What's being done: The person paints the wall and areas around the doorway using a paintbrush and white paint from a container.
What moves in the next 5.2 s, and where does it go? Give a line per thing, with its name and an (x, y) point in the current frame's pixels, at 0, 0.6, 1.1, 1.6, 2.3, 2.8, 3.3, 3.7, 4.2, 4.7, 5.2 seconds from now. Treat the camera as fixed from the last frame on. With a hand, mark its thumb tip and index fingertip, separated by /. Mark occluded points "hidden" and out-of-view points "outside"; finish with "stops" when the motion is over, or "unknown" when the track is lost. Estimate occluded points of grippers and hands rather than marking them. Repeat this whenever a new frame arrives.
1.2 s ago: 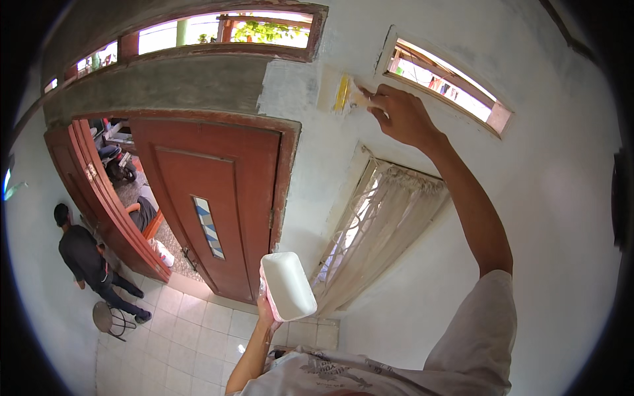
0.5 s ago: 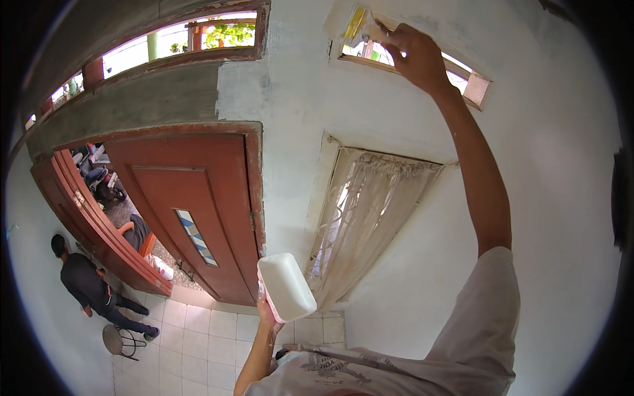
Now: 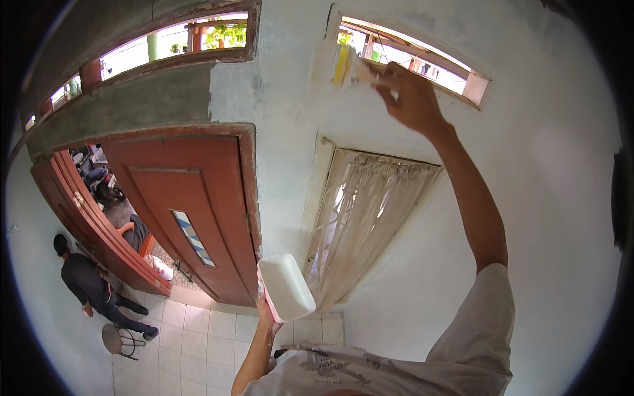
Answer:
paintbrush with red-tipped handle: (353, 68) (355, 65) (369, 37) (322, 2) (282, 139) (291, 28) (283, 152) (304, 70) (312, 49) (308, 265) (355, 309)
white rectangular plastic paint container: (285, 287) (288, 288) (288, 288) (285, 293) (266, 301) (262, 304) (260, 306) (260, 303) (268, 304) (265, 308) (308, 308)
left hand: (259, 285)/(277, 278) (262, 284)/(280, 278) (262, 285)/(280, 279) (258, 287)/(276, 281) (240, 298)/(257, 292) (236, 301)/(253, 292) (234, 303)/(251, 295) (234, 301)/(251, 293) (242, 301)/(260, 294) (241, 306)/(257, 301) (288, 301)/(302, 302)
right hand: (381, 86)/(376, 77) (378, 83)/(373, 73) (390, 62)/(394, 50) (326, 16)/(322, 26) (280, 146)/(276, 151) (300, 18)/(293, 23) (280, 157)/(277, 164) (315, 63)/(309, 65) (316, 47)/(309, 51) (312, 276)/(310, 272) (361, 328)/(359, 323)

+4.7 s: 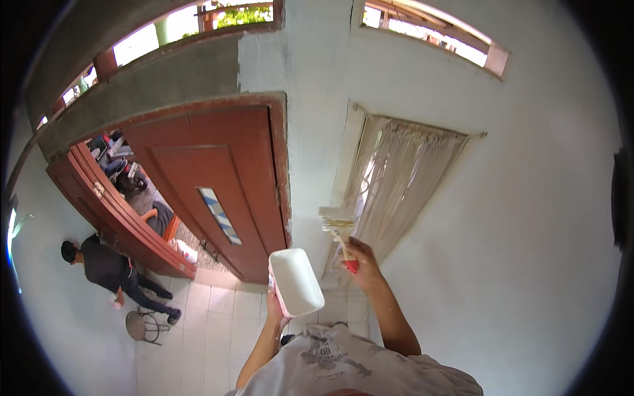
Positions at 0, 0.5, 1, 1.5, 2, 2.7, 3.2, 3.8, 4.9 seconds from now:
paintbrush with red-tipped handle: (341, 235) (388, 280) (414, 289) (416, 270) (416, 269) (382, 243) (309, 67) (315, 106) hidden
white rectangular plastic paint container: (295, 282) (338, 282) (381, 284) (388, 278) (385, 272) (332, 259) (294, 273) (295, 270) (301, 266)
left hand: (270, 280)/(287, 275) (318, 274)/(332, 275) (367, 272)/(382, 273) (373, 265)/(385, 267) (370, 263)/(383, 262) (311, 254)/(325, 248) (270, 278)/(283, 268) (270, 274)/(284, 265) (274, 267)/(290, 259)
right hand: (346, 245)/(342, 242) (394, 299)/(391, 294) (430, 305)/(428, 297) (431, 267)/(428, 269) (439, 268)/(431, 271) (379, 267)/(371, 251) (302, 79)/(304, 85) (311, 105)/(312, 111) outside

